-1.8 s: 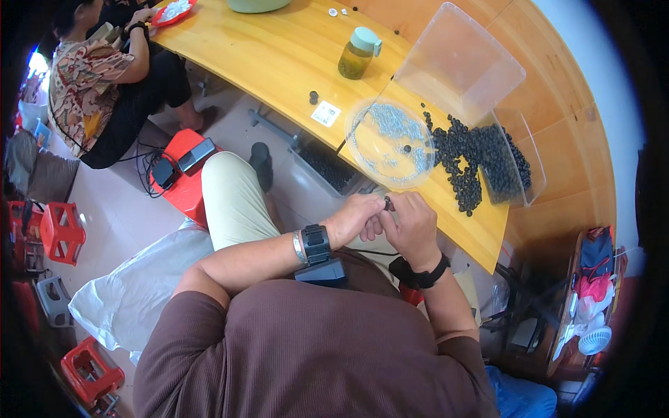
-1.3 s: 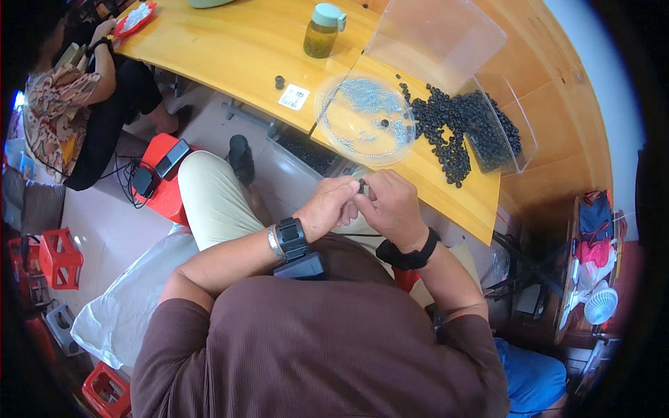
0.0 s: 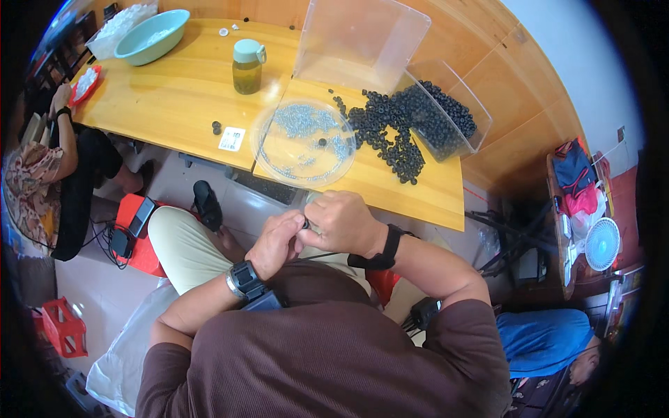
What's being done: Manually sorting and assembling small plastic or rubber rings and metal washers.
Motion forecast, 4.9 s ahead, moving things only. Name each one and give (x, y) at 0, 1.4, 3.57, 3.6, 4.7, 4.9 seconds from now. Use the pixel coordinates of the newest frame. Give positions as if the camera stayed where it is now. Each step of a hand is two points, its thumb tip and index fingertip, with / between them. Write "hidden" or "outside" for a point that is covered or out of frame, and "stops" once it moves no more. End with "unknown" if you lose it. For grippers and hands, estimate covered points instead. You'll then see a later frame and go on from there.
black rubber ring: (306, 223) (301, 213) (288, 204) (288, 204) (281, 207) (280, 207)
left hand: (297, 216)/(301, 238) (293, 207)/(301, 229) (280, 200)/(302, 204) (280, 199)/(302, 204) (273, 207)/(288, 206) (276, 209)/(286, 204)
right hand: (303, 229)/(318, 223) (299, 219)/(316, 214) (292, 215)/(288, 191) (292, 213)/(289, 192) (310, 197)/(299, 195) (309, 197)/(298, 199)

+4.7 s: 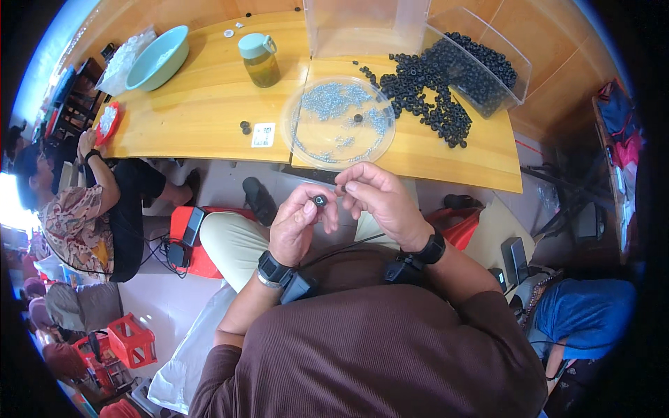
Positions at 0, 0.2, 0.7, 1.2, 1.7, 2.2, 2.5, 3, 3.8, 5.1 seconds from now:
black rubber ring: (320, 201) (320, 200) (334, 184) (324, 186) (315, 188) (311, 197) (307, 199) (313, 200) (324, 208) (313, 206)
left hand: (311, 202)/(328, 197) (314, 204)/(326, 194) (330, 191)/(330, 178) (336, 195)/(334, 184) (315, 197)/(314, 186) (311, 201)/(309, 196) (306, 202)/(307, 200) (304, 195)/(321, 202) (318, 202)/(331, 212) (300, 200)/(323, 208)
right hand: (350, 183)/(339, 182) (350, 183)/(339, 187) (348, 178)/(334, 187) (346, 181)/(330, 185) (352, 183)/(331, 180) (343, 193)/(330, 185) (340, 189)/(334, 189) (342, 184)/(333, 183) (331, 200)/(331, 202) (339, 177)/(331, 173)

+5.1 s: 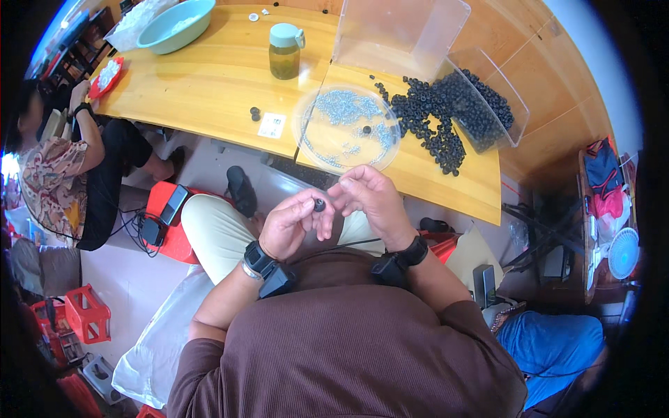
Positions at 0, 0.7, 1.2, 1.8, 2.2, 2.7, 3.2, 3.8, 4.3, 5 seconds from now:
black rubber ring: (319, 205) (326, 207) (332, 203) (326, 203) (322, 203) (323, 200) (321, 199) (325, 199) (326, 188) (332, 193)
left hand: (308, 196)/(326, 208) (315, 201)/(334, 210) (321, 202)/(342, 202) (314, 199)/(335, 204) (310, 200)/(332, 204) (309, 196)/(330, 202) (309, 194)/(328, 196) (316, 191)/(337, 199) (315, 183)/(337, 190) (326, 186)/(341, 195)
right hand: (346, 182)/(337, 177) (338, 194)/(329, 186) (344, 184)/(330, 175) (337, 183)/(324, 171) (341, 186)/(330, 176) (343, 184)/(336, 176) (338, 194)/(335, 187) (336, 195)/(336, 188) (331, 201)/(335, 175) (332, 200)/(333, 179)

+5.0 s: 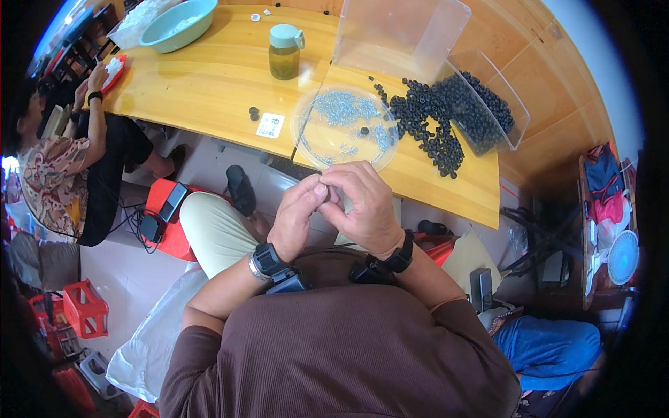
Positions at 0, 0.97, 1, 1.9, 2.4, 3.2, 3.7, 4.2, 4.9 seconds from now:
black rubber ring: (327, 192) (333, 199) (332, 196) (365, 166) hidden hidden hidden hidden hidden
large clear bin of black rings: (295, 171) (295, 171) (295, 171) (295, 171) (295, 171) (295, 171) (298, 179) (286, 185) (266, 184)
left hand: (321, 185)/(336, 195) (322, 196)/(340, 216) (320, 195)/(340, 212) (297, 187)/(315, 196) (179, 191)/(190, 191) (251, 196)/(255, 198) (292, 183)/(295, 182) (279, 190)/(281, 191) (254, 193)/(252, 192)
right hand: (327, 199)/(328, 178) (336, 203)/(334, 188) (335, 203)/(334, 187) (382, 163)/(380, 160) (469, 110)/(468, 106) (420, 164)/(420, 163) (424, 169)/(424, 168) (422, 169)/(422, 167) (412, 168)/(410, 166)

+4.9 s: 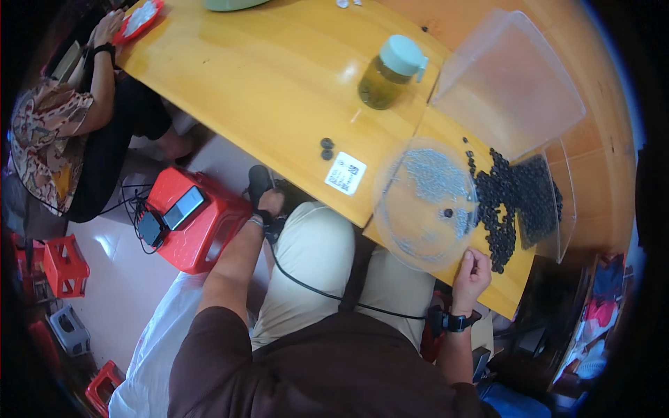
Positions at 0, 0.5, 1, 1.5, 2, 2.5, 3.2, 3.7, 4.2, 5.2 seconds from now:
large clear bin of black rings: (294, 194) (291, 195) (282, 204) (280, 206) (283, 200) (280, 189) (272, 194) (248, 228) (235, 269) (195, 239)
left hand: (279, 203)/(277, 201) (270, 221)/(269, 220) (266, 211)/(262, 215) (277, 225)/(279, 226) (276, 230)/(275, 229) (255, 213)/(258, 213) (233, 195)/(233, 198) (184, 231)/(186, 234) (156, 286)/(156, 278) (105, 266)/(113, 247)

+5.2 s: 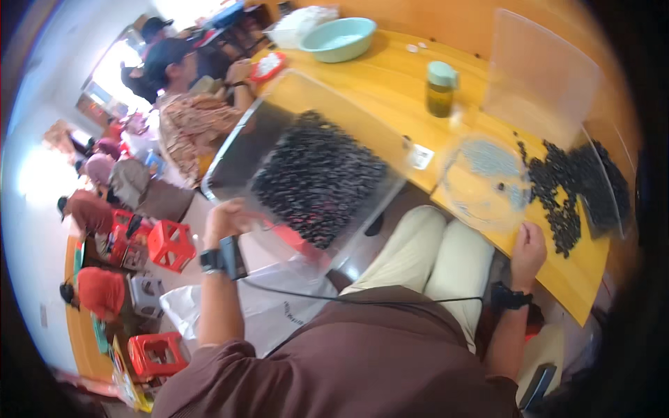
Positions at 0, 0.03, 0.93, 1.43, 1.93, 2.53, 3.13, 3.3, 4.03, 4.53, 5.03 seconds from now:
large clear bin of black rings: (309, 172) (308, 168) (352, 99) (359, 96) stops
round clear tray of metal washers: (485, 182) (485, 182) (485, 182) (485, 182) (485, 182) (486, 173) (469, 177) stops
black rubber ring: hidden hidden hidden hidden hidden hidden hidden hidden (469, 244) (468, 246) (452, 231)
left hand: (233, 205)/(242, 199) (229, 205)/(239, 199) (289, 107)/(293, 127) (292, 122)/(309, 132) (421, 208)/(429, 221) (448, 196)/(454, 195) (421, 183)/(428, 187) (428, 185)/(435, 189) (462, 233)/(476, 246) (462, 235)/(471, 243) (447, 227)/(452, 234)
right hand: (525, 228)/(526, 224) (524, 227)/(525, 224) (519, 231)/(520, 227) (520, 232)/(521, 229) (533, 227)/(533, 226) (539, 201)/(543, 198) (545, 194)/(549, 195) (547, 196)/(552, 193) (474, 251)/(479, 236) (471, 253)/(475, 239) (481, 205)/(481, 199)

